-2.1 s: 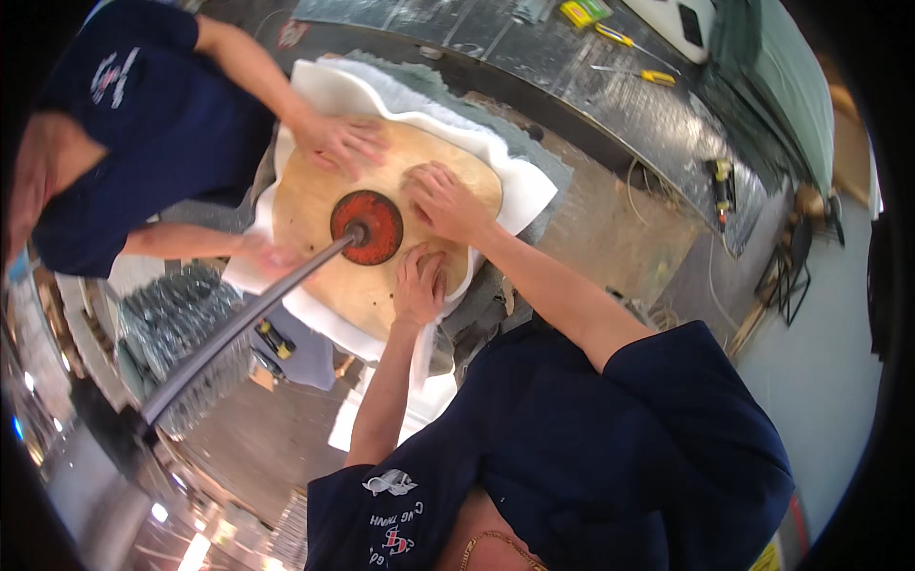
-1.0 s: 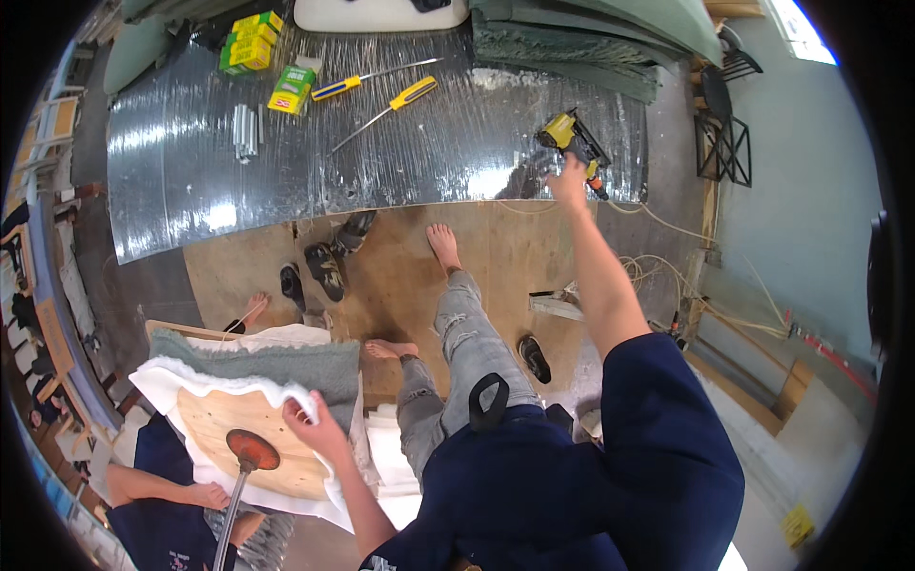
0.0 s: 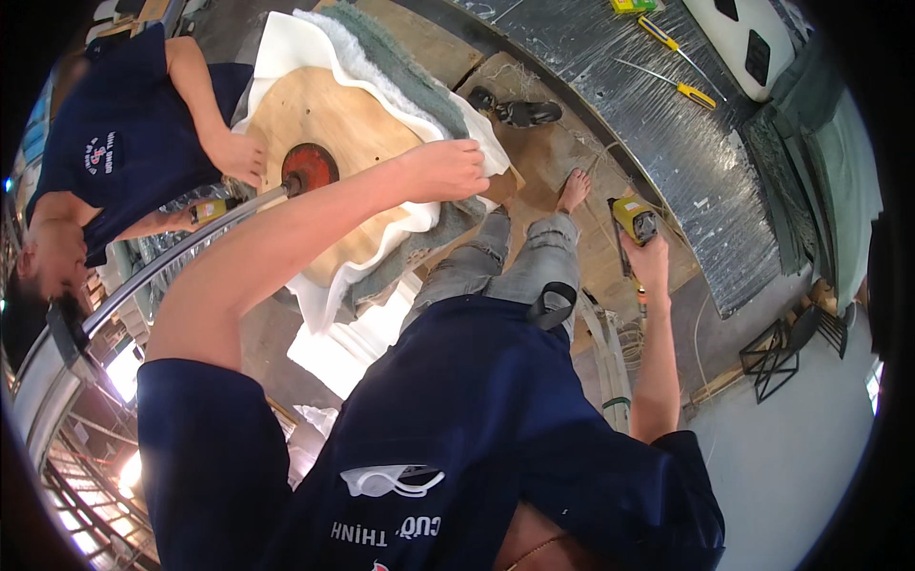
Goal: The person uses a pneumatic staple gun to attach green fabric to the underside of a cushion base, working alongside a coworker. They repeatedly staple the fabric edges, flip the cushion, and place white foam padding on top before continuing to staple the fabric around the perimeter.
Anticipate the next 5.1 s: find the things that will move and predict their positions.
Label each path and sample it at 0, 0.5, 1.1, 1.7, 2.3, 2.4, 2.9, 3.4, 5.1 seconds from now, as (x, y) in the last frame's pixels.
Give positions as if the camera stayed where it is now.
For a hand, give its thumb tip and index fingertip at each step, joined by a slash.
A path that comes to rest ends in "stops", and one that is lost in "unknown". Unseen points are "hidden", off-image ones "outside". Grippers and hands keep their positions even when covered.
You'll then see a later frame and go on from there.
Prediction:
yellow and black pneumatic staple gun: (633, 228) (579, 227) (453, 198) (436, 187) (464, 165) (465, 160) (424, 158) (414, 148) (471, 196)
plywood seat cushion with white foam and green fabric: (343, 160) (326, 159) (327, 165) (330, 166) (327, 173) (328, 170) (334, 170) (334, 174) (330, 181)
left hand: (457, 180)/(465, 177) (410, 201)/(406, 200) (409, 197)/(419, 189) (406, 169)/(413, 168) (422, 152)/(408, 164) (421, 155)/(407, 172) (421, 160)/(417, 178) (426, 160)/(427, 178) (454, 164)/(398, 145)
right hand: (627, 233)/(640, 224) (573, 242)/(588, 206) (482, 229)/(443, 178) (470, 213)/(440, 172) (512, 181)/(464, 145) (514, 175)/(464, 141) (478, 166)/(432, 142) (483, 139)/(419, 136) (495, 216)/(487, 167)

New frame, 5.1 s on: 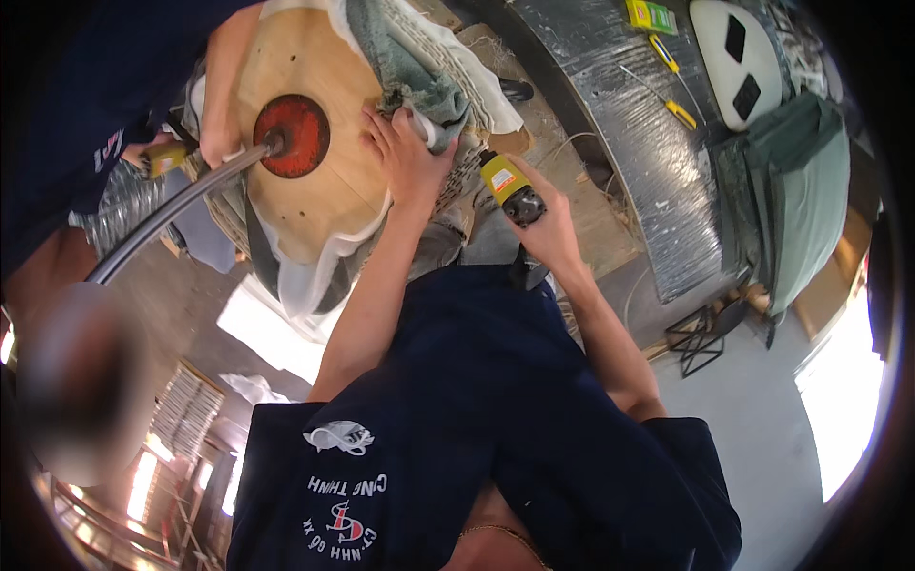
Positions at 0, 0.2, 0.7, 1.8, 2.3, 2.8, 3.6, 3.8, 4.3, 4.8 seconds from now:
yellow and black pneumatic staple gun: (512, 190) (491, 196) (486, 190) (455, 179) (458, 173) (454, 165) (427, 162) (434, 128) (493, 214) (530, 276)
plywood seat cushion with white foam and green fabric: (315, 136) (318, 138) (316, 131) (309, 119) (302, 114) (305, 113) (308, 114) (307, 126) (303, 153) (317, 143)
left hand: (457, 140)/(405, 109) (449, 142)/(413, 103) (444, 146)/(414, 145) (415, 139)/(393, 150) (425, 128)/(404, 136) (433, 108)/(413, 115) (430, 87)/(402, 95) (431, 68)/(401, 76) (400, 292)/(394, 247) (363, 199)/(372, 179)
right hand: (508, 206)/(511, 156) (484, 213)/(497, 168) (472, 207)/(496, 163) (456, 203)/(462, 144) (447, 197)/(460, 144) (441, 188)/(457, 138) (435, 187)/(436, 125) (438, 152)/(437, 104) (431, 73)/(434, 40) (513, 281)/(523, 274)

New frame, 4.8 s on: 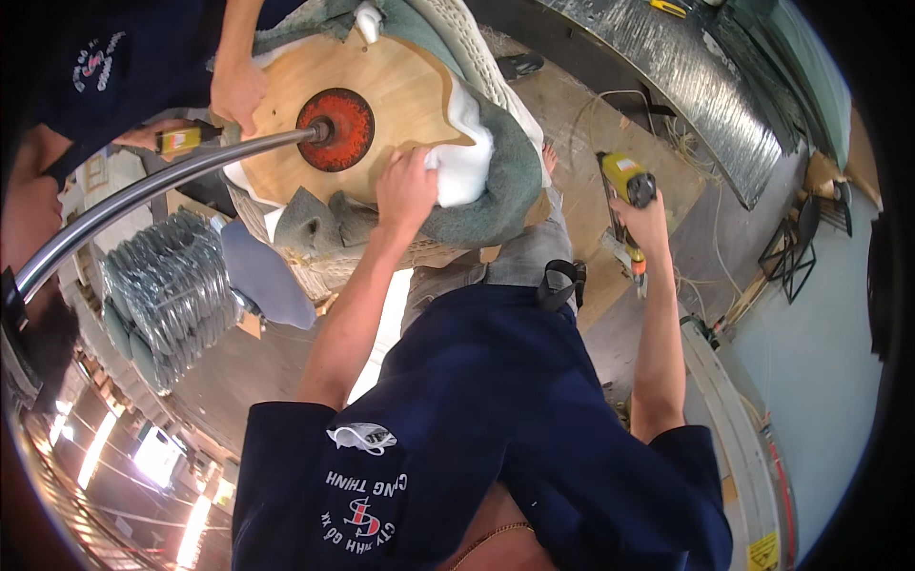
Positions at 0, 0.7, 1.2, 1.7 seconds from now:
yellow and black pneumatic staple gun: (626, 188) (583, 261) (501, 253) (484, 220)
left hand: (431, 165)/(433, 143) (442, 198)/(439, 195) (438, 196)/(452, 192) (445, 184)/(442, 182)
right hand: (612, 200)/(619, 191) (571, 270)/(587, 239) (507, 273)/(501, 213) (487, 240)/(472, 187)

